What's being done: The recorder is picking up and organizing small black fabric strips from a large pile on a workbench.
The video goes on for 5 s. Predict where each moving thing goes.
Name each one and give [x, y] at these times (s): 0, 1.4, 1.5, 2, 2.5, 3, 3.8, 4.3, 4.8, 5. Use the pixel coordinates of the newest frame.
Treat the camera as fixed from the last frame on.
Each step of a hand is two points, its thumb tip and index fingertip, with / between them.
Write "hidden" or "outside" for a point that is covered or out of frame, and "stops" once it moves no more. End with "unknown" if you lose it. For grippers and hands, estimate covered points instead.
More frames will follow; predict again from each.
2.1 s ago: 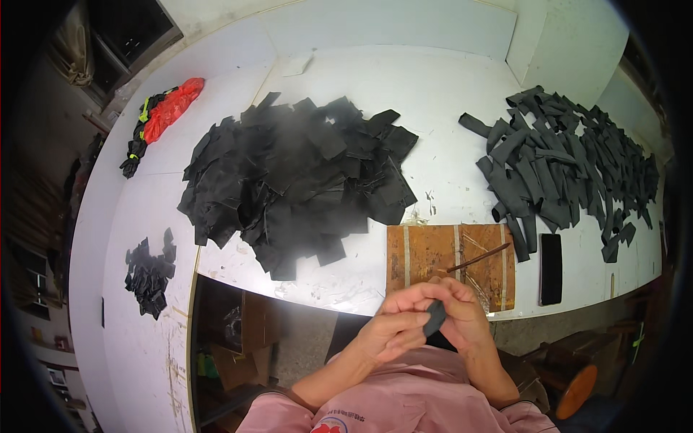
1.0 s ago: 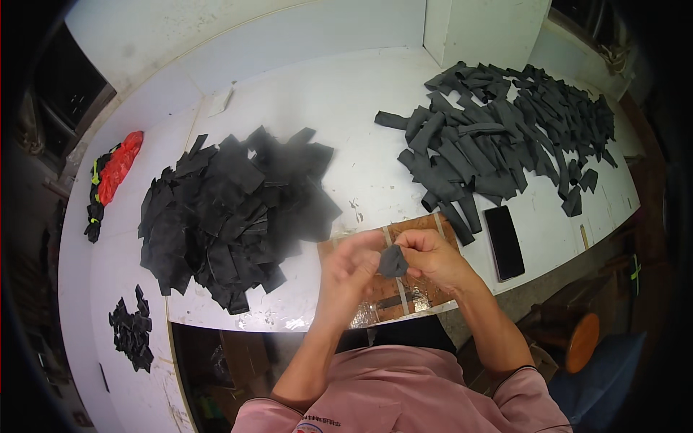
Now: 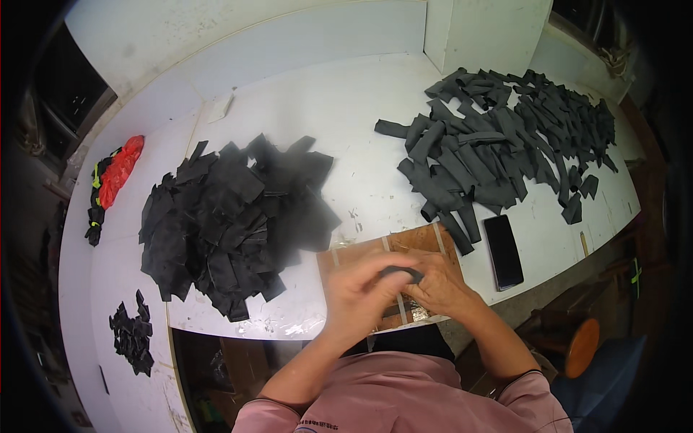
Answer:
black fabric sleeve: hidden [331, 251] [343, 258] [346, 253] [356, 261] [349, 267] [330, 292] [338, 289] [360, 336] [373, 316]
left hand: [401, 280]/[408, 266] [312, 276]/[313, 271] [316, 298]/[319, 289] [304, 288]/[308, 280] [305, 294]/[301, 285] [326, 300]/[324, 294] [328, 307]/[325, 307] [333, 307]/[328, 292] [349, 339]/[354, 305] [368, 321]/[367, 305]
right hand: [393, 284]/[389, 269] [339, 291]/[338, 295] [325, 276]/[324, 275] [328, 259]/[326, 256] [340, 267]/[344, 263] [334, 276]/[336, 274] [336, 306]/[336, 300] [347, 303]/[344, 303] [369, 308]/[369, 310] [381, 310]/[386, 310]

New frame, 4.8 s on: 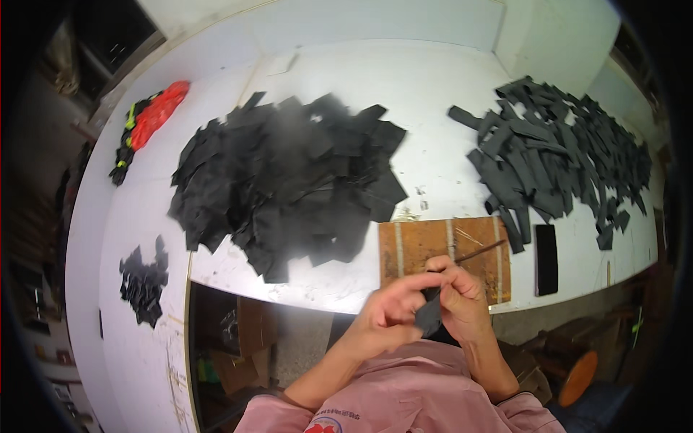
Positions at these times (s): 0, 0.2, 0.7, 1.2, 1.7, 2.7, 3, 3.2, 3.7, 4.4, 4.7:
black fabric sleeve: [429, 314] [449, 294] [494, 323] [455, 242] [474, 257] [458, 250] [564, 154] hidden hidden hidden hidden
black fabric sleeve: hidden hidden hidden hidden hidden hidden hidden hidden hidden [403, 236] [403, 272]
left hand: [418, 316]/[429, 280] [441, 299]/[446, 282] [483, 299]/[510, 259] [440, 238]/[461, 213] [466, 251]/[465, 234] [452, 245]/[455, 239] [401, 234]/[399, 216] [376, 208]/[372, 189] [373, 191]/[374, 184] [376, 228]/[371, 227] [370, 285]/[367, 280]
right hand: [443, 286]/[439, 288] [457, 288]/[461, 290] [525, 272]/[513, 287] [469, 229]/[469, 247] [478, 240]/[474, 246] [460, 266]/[470, 262] [531, 181]/[511, 189] [521, 197]/[500, 202] [473, 259]/[459, 273] [444, 290]/[439, 298] [421, 279]/[403, 279]

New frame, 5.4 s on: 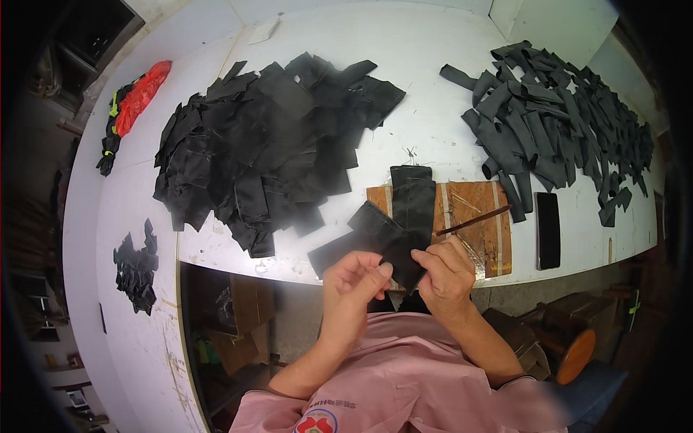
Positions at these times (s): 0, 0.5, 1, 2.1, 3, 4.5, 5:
black fabric sleeve: [405, 261] [399, 254] [396, 257] [429, 269] [445, 322] [473, 228] [456, 220]
left hand: [384, 265]/[384, 264] [387, 259]/[386, 251] [389, 256]/[391, 242] [418, 271]/[407, 232] [445, 325]/[464, 274] [464, 226]/[465, 199] [476, 227]/[476, 205]
right hand: [426, 268]/[419, 253] [409, 261]/[411, 257] [416, 254]/[414, 262] [442, 266]/[451, 261] [453, 272]/[447, 281] [466, 210]/[462, 218] [461, 235]/[471, 227]

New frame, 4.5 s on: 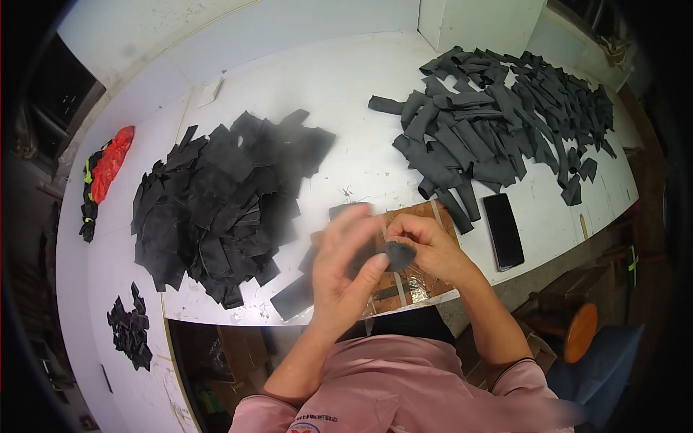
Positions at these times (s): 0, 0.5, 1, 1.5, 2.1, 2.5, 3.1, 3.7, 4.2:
black fabric sleeve: [398, 255] [374, 253] [388, 256] [374, 247] hidden hidden hidden hidden hidden
pile of dark grey fabric tubes: [501, 121] [501, 121] [501, 121] [501, 121] [512, 127] [527, 101] [538, 97] [540, 92] [526, 92]
dark grey fabric tube: hidden hidden hidden hidden [456, 208] [456, 208] [456, 208] [456, 208] [449, 220]
dark grey fabric tube: hidden hidden hidden hidden hidden [502, 201] [502, 201] [502, 201] [471, 196]
left hand: [383, 257]/[381, 232] [386, 258]/[383, 238] [370, 251]/[383, 238] [347, 231]/[361, 225] [445, 122]/[401, 125] [511, 78]/[507, 93] [422, 100]/[395, 76] [526, 81]/[522, 70] [345, 104]/[338, 87]
right hand: [392, 239]/[391, 246] [388, 264]/[399, 254] [392, 262]/[397, 253] [378, 263]/[401, 258] [487, 146]/[517, 125] [513, 102]/[517, 98] [537, 145]/[558, 127] [561, 82]/[569, 81] [455, 220]/[442, 200]

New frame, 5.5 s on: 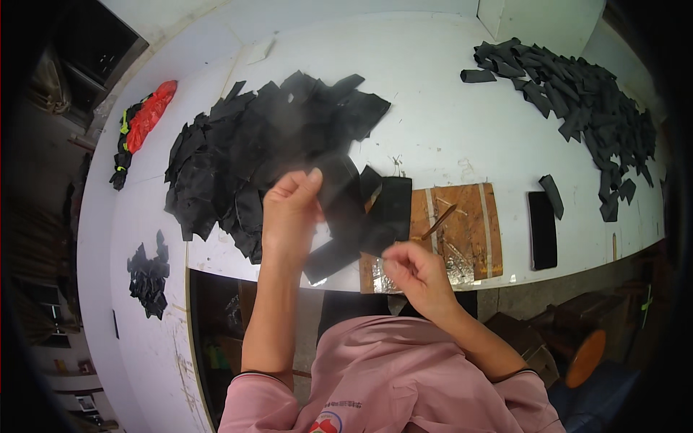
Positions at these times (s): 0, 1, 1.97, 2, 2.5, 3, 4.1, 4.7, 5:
black fabric sleeve: [341, 200] [378, 242] [377, 260] [376, 265] [391, 317] [451, 260] [445, 227] [451, 232] [436, 228]
left hand: [322, 173]/[317, 187] [358, 270]/[352, 261] [361, 274]/[357, 256] [364, 273]/[360, 256] [364, 323]/[391, 280] [427, 236]/[431, 228] [431, 219]/[435, 207] [461, 231]/[466, 215] [425, 210]/[437, 203]
right hand: [389, 267]/[389, 260] [368, 235]/[360, 239] [374, 270]/[373, 271] [373, 271]/[373, 275] [396, 282]/[394, 289] [464, 235]/[470, 248] [442, 206]/[439, 209] [440, 240]/[441, 229] [436, 233]/[447, 228]

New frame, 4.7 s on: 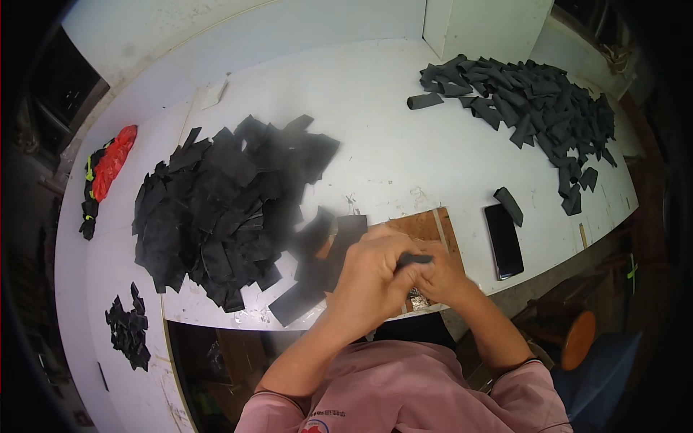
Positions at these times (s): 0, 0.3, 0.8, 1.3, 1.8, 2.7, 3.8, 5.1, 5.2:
black fabric sleeve: [413, 261] [397, 261] [491, 108] [477, 131] stops
black fabric sleeve: [314, 231] [314, 231] [314, 231] [317, 245] [342, 288] [367, 291] [351, 289] [379, 298] [384, 289]
left hand: [417, 265]/[420, 250] [378, 255]/[389, 247] [308, 227]/[303, 217] [312, 247]/[306, 247] [336, 301]/[331, 280] [349, 311]/[329, 299] [340, 293]/[337, 292] [375, 298]/[374, 288] [382, 299]/[380, 288]
right hand: [400, 272]/[401, 262] [396, 267]/[406, 261] [447, 174]/[436, 193] [356, 305]/[357, 295] [347, 299]/[349, 295] [356, 289]/[370, 289] [359, 301]/[358, 297] [386, 292]/[391, 291] [395, 290]/[402, 289]

